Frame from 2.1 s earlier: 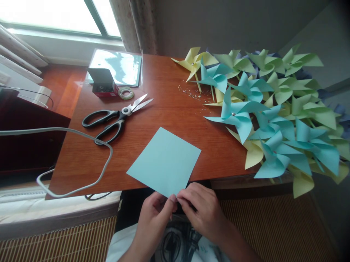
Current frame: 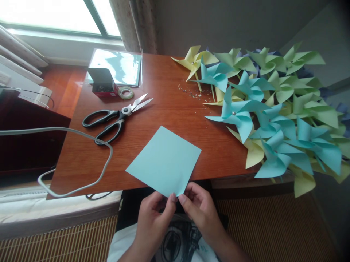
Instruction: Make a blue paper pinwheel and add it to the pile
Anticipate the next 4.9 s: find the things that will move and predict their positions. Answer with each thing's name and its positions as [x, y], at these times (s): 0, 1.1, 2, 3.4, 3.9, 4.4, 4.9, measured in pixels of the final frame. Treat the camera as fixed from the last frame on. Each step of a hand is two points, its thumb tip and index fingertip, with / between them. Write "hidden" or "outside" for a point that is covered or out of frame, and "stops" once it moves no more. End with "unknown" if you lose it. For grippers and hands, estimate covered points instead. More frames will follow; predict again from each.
light blue paper sheet: [165, 162] [167, 161] [169, 161] [171, 160] [174, 159] [174, 160] [172, 162]
left hand: [176, 194]/[175, 207] [177, 194]/[177, 207] [176, 193]/[174, 209] [179, 195]/[178, 199] [179, 193]/[178, 199] [179, 194]/[178, 202] [177, 195]/[176, 207]

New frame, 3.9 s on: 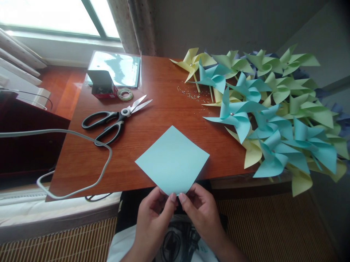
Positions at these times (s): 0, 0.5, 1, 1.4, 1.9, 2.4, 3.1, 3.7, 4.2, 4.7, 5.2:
light blue paper sheet: [173, 159] [173, 160] [172, 163] [171, 163] [170, 162] [170, 162] [170, 162] [169, 165] [167, 163] [170, 165] [171, 164]
left hand: [178, 193]/[177, 199] [178, 195]/[177, 203] [177, 195]/[175, 207] [176, 194]/[176, 207] [176, 190]/[175, 203] [176, 193]/[175, 200] [175, 191]/[174, 201] [178, 195]/[177, 200] [174, 192]/[174, 201] stops

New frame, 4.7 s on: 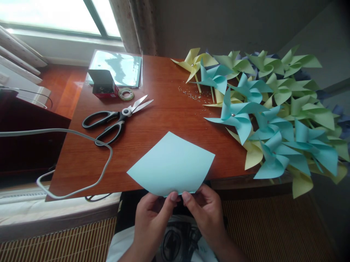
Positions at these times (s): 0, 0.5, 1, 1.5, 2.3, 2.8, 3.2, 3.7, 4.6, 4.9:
light blue paper sheet: [171, 165] [172, 165] [166, 168] [168, 168] [171, 165] [175, 167] [176, 168] [169, 164] [178, 157] [177, 155]
left hand: [175, 194]/[176, 200] [174, 193]/[175, 201] [176, 196]/[176, 199] [176, 194]/[176, 200] [176, 193]/[175, 200] [175, 194]/[174, 200] [176, 195]/[174, 197] [174, 190]/[173, 191] [175, 187]/[171, 188] [176, 186]/[172, 187]
right hand: [183, 193]/[180, 196] [184, 193]/[181, 199] [183, 193]/[180, 198] [182, 191]/[180, 196] [185, 190]/[181, 193] [185, 191]/[182, 195] [186, 188]/[183, 192] [183, 191]/[181, 188] [183, 186]/[182, 184] [184, 186]/[182, 183]

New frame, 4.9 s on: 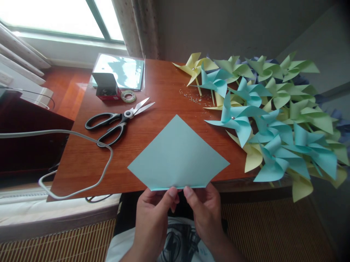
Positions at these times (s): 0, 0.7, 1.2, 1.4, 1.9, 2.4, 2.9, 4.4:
light blue paper sheet: [178, 156] [178, 158] [179, 157] [179, 156] [171, 158] [167, 155] [172, 154] [174, 157]
left hand: [177, 188]/[172, 189] [177, 188]/[173, 189] [174, 187]/[168, 188] [167, 186]/[161, 188] [175, 190]/[169, 187] [168, 183]/[162, 185] [170, 182]/[166, 182] [176, 182]/[167, 180]
right hand: [184, 188]/[182, 185] [184, 185]/[185, 182] [184, 186]/[184, 182] [187, 184]/[187, 182] [185, 184]/[185, 184] [194, 181]/[197, 184] [183, 181]/[184, 183] [183, 181]/[188, 175]

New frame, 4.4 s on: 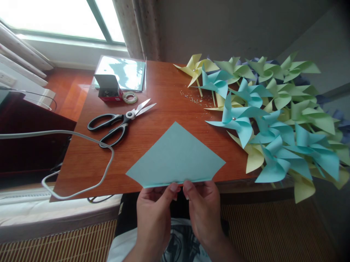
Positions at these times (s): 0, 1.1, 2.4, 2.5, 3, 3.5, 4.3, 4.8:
light blue paper sheet: [176, 158] [173, 154] [172, 149] [173, 150] [174, 153] [174, 152] [176, 153] [193, 144]
left hand: [177, 183]/[168, 180] [171, 180]/[163, 176] [167, 171]/[158, 170] [167, 172]/[158, 170] [168, 172]/[162, 174] [173, 175]/[162, 171] [170, 174]/[162, 171] [145, 166]/[140, 170]
right hand: [185, 182]/[189, 175] [186, 175]/[190, 174] [189, 172]/[194, 167] [189, 171]/[193, 168] [191, 172]/[193, 171] [191, 172]/[193, 173] [187, 173]/[191, 169] [200, 165]/[204, 161]

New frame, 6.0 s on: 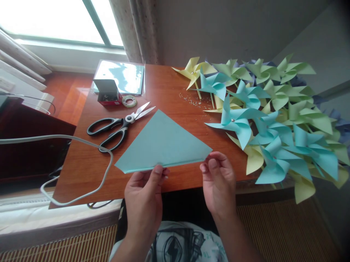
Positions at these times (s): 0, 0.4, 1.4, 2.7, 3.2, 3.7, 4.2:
light blue paper sheet: [161, 145] [171, 148] [173, 149] [177, 154] stops
left hand: [163, 165]/[156, 167] [170, 167]/[164, 167] [169, 166]/[162, 166] [173, 168]/[163, 167] [174, 169]/[163, 166] [171, 166]/[159, 162] [173, 165]/[163, 162]
right hand: [208, 160]/[211, 156] [184, 167]/[186, 164] [185, 166]/[187, 163] [190, 165]/[191, 165] [191, 163]/[192, 163] [187, 168]/[190, 167] [189, 163]/[190, 162]

